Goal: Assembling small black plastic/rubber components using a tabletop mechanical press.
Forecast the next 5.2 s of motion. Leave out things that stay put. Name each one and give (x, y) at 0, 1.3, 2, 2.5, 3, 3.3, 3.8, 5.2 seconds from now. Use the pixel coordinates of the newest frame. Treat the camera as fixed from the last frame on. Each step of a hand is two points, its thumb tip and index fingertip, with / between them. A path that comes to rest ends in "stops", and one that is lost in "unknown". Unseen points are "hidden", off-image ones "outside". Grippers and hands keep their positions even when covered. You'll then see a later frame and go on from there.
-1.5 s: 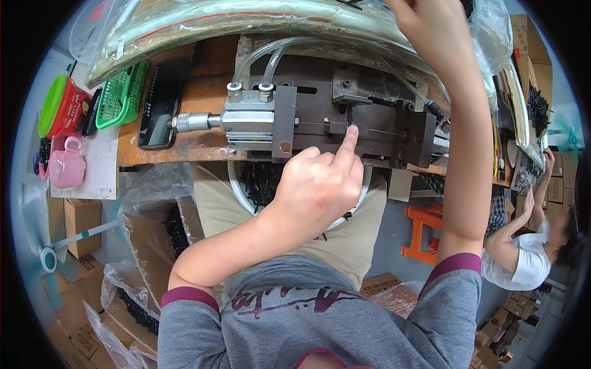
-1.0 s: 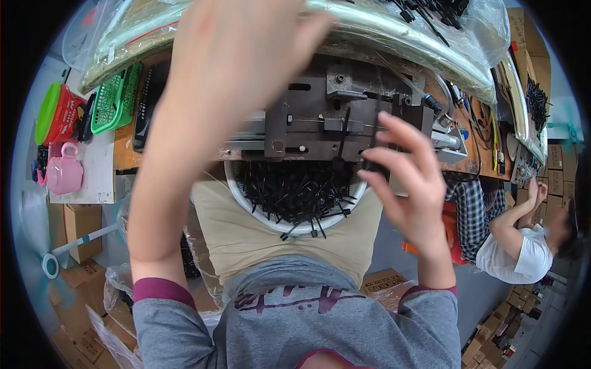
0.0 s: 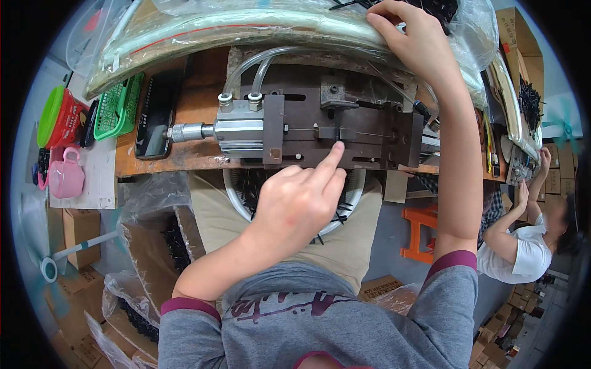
black plastic wand with cap: hidden hidden (341, 55) (335, 108) (341, 131) (340, 125) hidden hidden
black plastic wand with cap: hidden hidden (365, 12) (365, 12) (369, 13) (403, 38) (337, 140) hidden
left hand: (330, 189)/(333, 173) (331, 2)/outside (327, 55)/(353, 29) (318, 170)/(349, 126) (331, 188)/(335, 171) (332, 182)/(334, 167) (361, 4)/outside (347, 161)/(348, 109)
right hand: (377, 20)/(380, 16) (343, 169)/(356, 149) (360, 161)/(366, 141) (350, 180)/(346, 166) (377, 19)/(384, 15) (392, 46)/(391, 29) (344, 185)/(342, 174) (420, 78)/(413, 54)

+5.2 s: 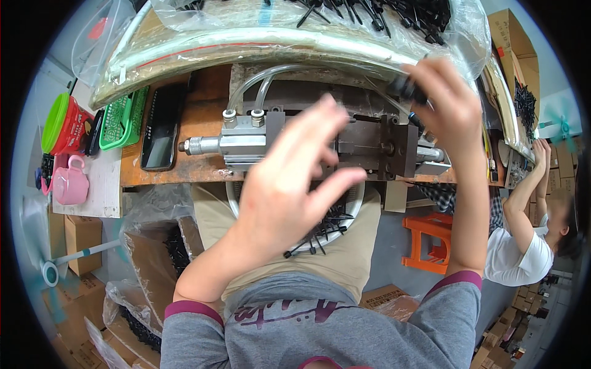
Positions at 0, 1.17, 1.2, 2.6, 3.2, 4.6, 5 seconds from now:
black plastic wand with cap: hidden hidden hidden (327, 34) (336, 140) hidden hidden
black plastic wand with cap: hidden hidden hidden hidden hidden (369, 64) (341, 143)
bunch of black plastic wands: hidden hidden hidden hidden hidden (414, 28) (360, 30)
left hand: (345, 173)/(345, 124) (350, 215)/(357, 189) (343, 210)/(350, 187) (314, 44)/(319, 21) (329, 198)/(333, 180) (357, 104)/(366, 80) (330, 200)/(334, 187)
right hand: (414, 90)/(407, 67) (376, 171)/(376, 144) (374, 165)/(380, 135) (347, 150)/(355, 133) (354, 16)/(370, 14) (396, 9)/(391, 15) (385, 30)/(372, 23)

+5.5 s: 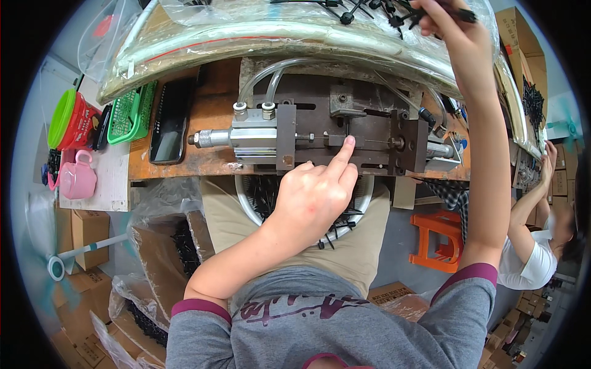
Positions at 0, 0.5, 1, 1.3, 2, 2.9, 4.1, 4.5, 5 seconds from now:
bunch of black plastic wands: (443, 13) (420, 79) (379, 162) (420, 166) (400, 197) (393, 161) (347, 150) (346, 147) hidden
black plastic wand with cap: hidden hidden (356, 159) (349, 157) (345, 144) hidden hidden hidden hidden
black plastic wand with cap: hidden hidden hidden hidden (382, 180) (347, 144) hidden hidden hidden
black plastic wand with cap: hidden hidden hidden hidden hidden hidden (302, 230) (321, 175) (350, 132)
left hand: (344, 188)/(347, 171) (350, 180)/(370, 154) (343, 180)/(350, 131) (342, 200)/(350, 176) (359, 203)/(369, 175) (340, 198)/(340, 184) (292, 239)/(292, 212) (311, 217)/(320, 190) (341, 186)/(346, 169)
right hand: (423, 11)/(417, 4) (423, 76)/(403, 74) (380, 136)/(374, 112) (403, 137)/(396, 115) (387, 169)/(391, 154) (373, 187)/(391, 169) (349, 184)/(347, 172) (347, 183)/(347, 170) (351, 246)/(358, 229)

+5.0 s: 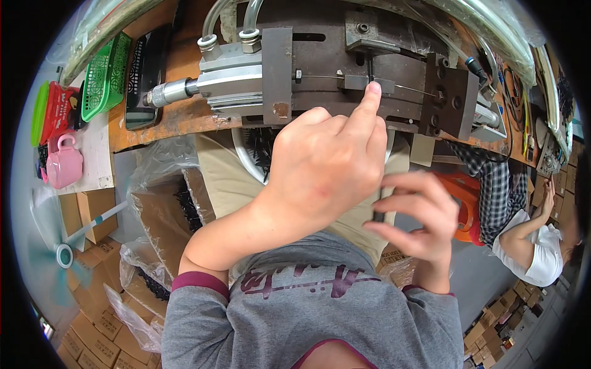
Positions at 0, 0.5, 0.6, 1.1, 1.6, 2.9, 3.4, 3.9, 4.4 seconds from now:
black plastic wand with cap: (371, 76) (370, 99) (370, 99) hidden hidden hidden hidden hidden hidden
black plastic wand with cap: (380, 207) (364, 182) (364, 182) hidden hidden hidden hidden hidden hidden
left hand: (361, 144)/(369, 122) (332, 207)/(352, 190) (327, 204)/(354, 189) (314, 176)/(346, 164) (311, 166)/(333, 136) outside (447, 98)/(428, 52) (399, 178)/(406, 130) (342, 160)/(334, 150)
right hand: (369, 220)/(380, 201) (369, 185)/(370, 164) (368, 187)/(372, 165) (352, 200)/(354, 181) (349, 200)/(348, 188) (367, 151)/(381, 138) (408, 101)/(411, 69) unknown

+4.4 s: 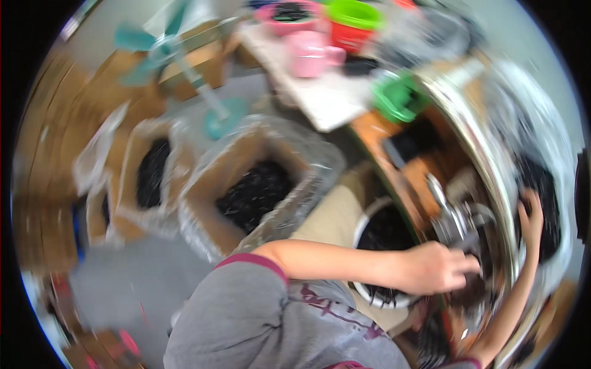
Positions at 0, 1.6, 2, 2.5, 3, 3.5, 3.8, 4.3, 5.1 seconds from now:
black plastic wand with cap: hidden (467, 285) (457, 271) (463, 270) hidden hidden hidden hidden hidden
black plastic wand with cap: hidden hidden (481, 308) (479, 311) (455, 273) (463, 276) hidden hidden hidden
black plastic wand with cap: hidden hidden hidden hidden (517, 214) (515, 246) (478, 285) (457, 271) hidden
black plastic wand with cap: hidden hidden hidden hidden hidden (518, 226) (477, 278) (463, 258) (460, 268)
left hand: (450, 285)/(452, 280) (452, 299)/(469, 289) (428, 288)/(442, 284) (439, 292)/(454, 283) (516, 203)/(519, 200) (516, 246)/(513, 246) (478, 288)/(471, 293) (458, 283)/(476, 252) (430, 288)/(442, 283)
right hand: (524, 206)/(526, 194) (485, 300)/(492, 284) (482, 315)/(488, 309) (462, 321)/(480, 309) (432, 293)/(443, 288) (445, 288)/(462, 285) (452, 299)/(470, 297) (436, 294)/(445, 291) (517, 246)/(523, 238)

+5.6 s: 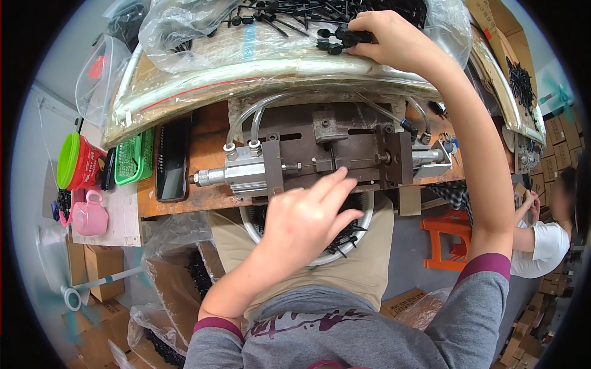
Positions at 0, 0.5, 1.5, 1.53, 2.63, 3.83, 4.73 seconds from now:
bunch of black plastic wands: (353, 37) (354, 57) hidden hidden hidden hidden hidden
black plastic wand with cap: hidden hidden hidden hidden (370, 159) (333, 156) hidden
black plastic wand with cap: hidden hidden (379, 32) (385, 34) (390, 206) (417, 163) (333, 167)
left hand: (348, 207)/(344, 181) (325, 56)/(321, 31) (337, 214)/(338, 199) (339, 214)/(340, 198) (336, 220)/(337, 199) (336, 209)/(337, 192) (320, 50)/(330, 41)
right hand: (354, 43)/(350, 27) (368, 50)/(353, 37) (385, 38)/(375, 26) (388, 40)/(379, 28) (389, 185)/(381, 170) (408, 182)/(416, 147) (340, 208)/(341, 196)

